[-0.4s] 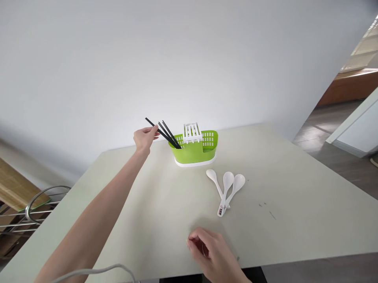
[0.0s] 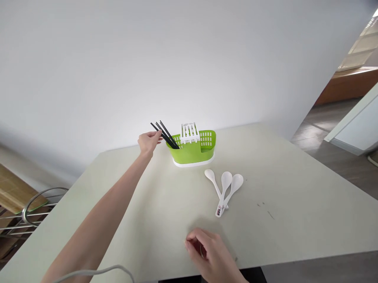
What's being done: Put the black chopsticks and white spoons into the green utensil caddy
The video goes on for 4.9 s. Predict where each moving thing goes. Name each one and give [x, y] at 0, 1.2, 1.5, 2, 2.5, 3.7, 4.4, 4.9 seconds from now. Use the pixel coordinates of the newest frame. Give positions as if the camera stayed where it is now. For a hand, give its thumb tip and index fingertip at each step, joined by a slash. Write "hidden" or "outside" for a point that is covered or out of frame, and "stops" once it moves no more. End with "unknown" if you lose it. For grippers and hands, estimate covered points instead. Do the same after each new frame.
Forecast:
white plastic spoon: [223, 193] [223, 193] [223, 193] [223, 193] [223, 193] [220, 165] [169, 134] [166, 140]
left hand: [162, 131]/[161, 135] [155, 150]/[158, 157] [150, 163]/[152, 171] [152, 166]/[154, 174] [155, 167]/[156, 176] [156, 168]/[158, 178] stops
right hand: [188, 244]/[189, 253] [188, 243]/[189, 254] [189, 242]/[190, 252] [204, 236]/[207, 245] [236, 177]/[236, 174] [219, 145]/[225, 146] [170, 116]/[172, 117] [171, 136]/[166, 136]

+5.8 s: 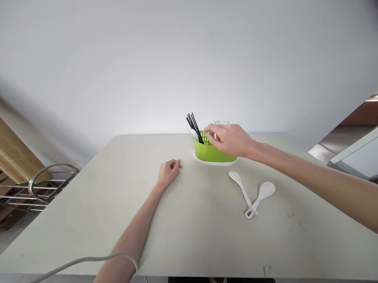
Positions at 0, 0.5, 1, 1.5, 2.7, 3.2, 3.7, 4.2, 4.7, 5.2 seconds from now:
white plastic spoon: [259, 198] [259, 198] [258, 197] [248, 188] [204, 134] [196, 136] stops
white plastic spoon: [243, 189] [243, 189] [243, 189] [243, 189] [243, 189] [243, 189] [243, 189] [243, 189] [243, 190] [235, 190]

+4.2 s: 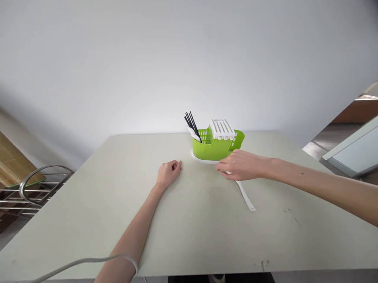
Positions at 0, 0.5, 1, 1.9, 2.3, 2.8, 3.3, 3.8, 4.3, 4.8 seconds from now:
white plastic spoon: [242, 189] [241, 188] [233, 188] [229, 202] [211, 159] [209, 132] [203, 138] [203, 142] [238, 137] [238, 137]
right hand: [224, 169]/[225, 171] [230, 176]/[232, 170] [227, 175]/[225, 175] [214, 192]/[214, 193] [204, 148]/[206, 147] [207, 124]/[207, 125] [207, 135]/[204, 137] [205, 141]/[202, 140] [213, 147]/[211, 127] [220, 143]/[219, 126]

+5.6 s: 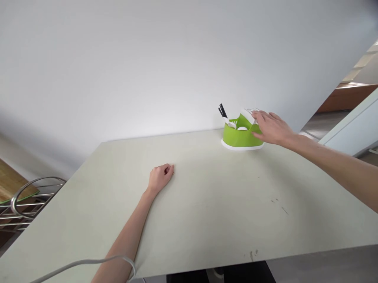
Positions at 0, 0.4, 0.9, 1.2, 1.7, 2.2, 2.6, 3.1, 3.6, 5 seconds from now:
left hand: [173, 166]/[169, 176] [171, 167]/[167, 177] [173, 167]/[168, 177] [173, 168]/[167, 178] [173, 167]/[170, 174] [172, 168]/[172, 171] stops
right hand: [252, 132]/[251, 115] [256, 131]/[255, 113] [218, 165]/[208, 152] [208, 167]/[205, 157] stops

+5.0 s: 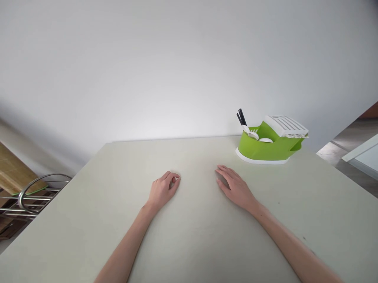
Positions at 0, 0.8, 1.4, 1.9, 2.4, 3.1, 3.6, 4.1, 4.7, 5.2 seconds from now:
right hand: [219, 180]/[214, 171] [219, 179]/[214, 171] [219, 180]/[214, 171] [219, 180]/[214, 171] [219, 180]/[214, 171] [218, 180]/[213, 171] [218, 180]/[214, 172] [219, 181]/[214, 172] [278, 169]/[280, 157] [277, 164]/[284, 148]

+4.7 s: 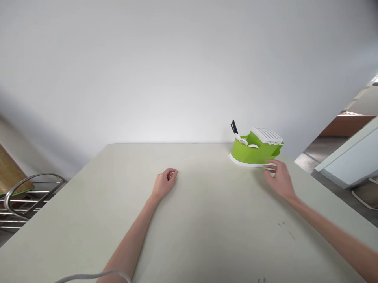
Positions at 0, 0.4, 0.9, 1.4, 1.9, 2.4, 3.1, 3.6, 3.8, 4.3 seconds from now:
green utensil caddy: [257, 149] [256, 150] [255, 151] [246, 150] [232, 154] [229, 159] stops
left hand: [177, 172]/[178, 174] [176, 174]/[177, 176] [178, 174]/[179, 177] [183, 173]/[183, 176] [191, 171]/[190, 174] [196, 169]/[195, 172] [196, 169]/[195, 172] [191, 162]/[188, 166] [185, 143]/[183, 149] [196, 121]/[191, 127]
right hand: [264, 170]/[266, 160] [263, 166]/[269, 154] [263, 169]/[268, 154] [252, 172]/[255, 156] [243, 177]/[243, 158] [243, 182]/[241, 161] [252, 177]/[248, 160] [258, 168]/[256, 166] [258, 169]/[254, 166] [257, 168]/[253, 167]

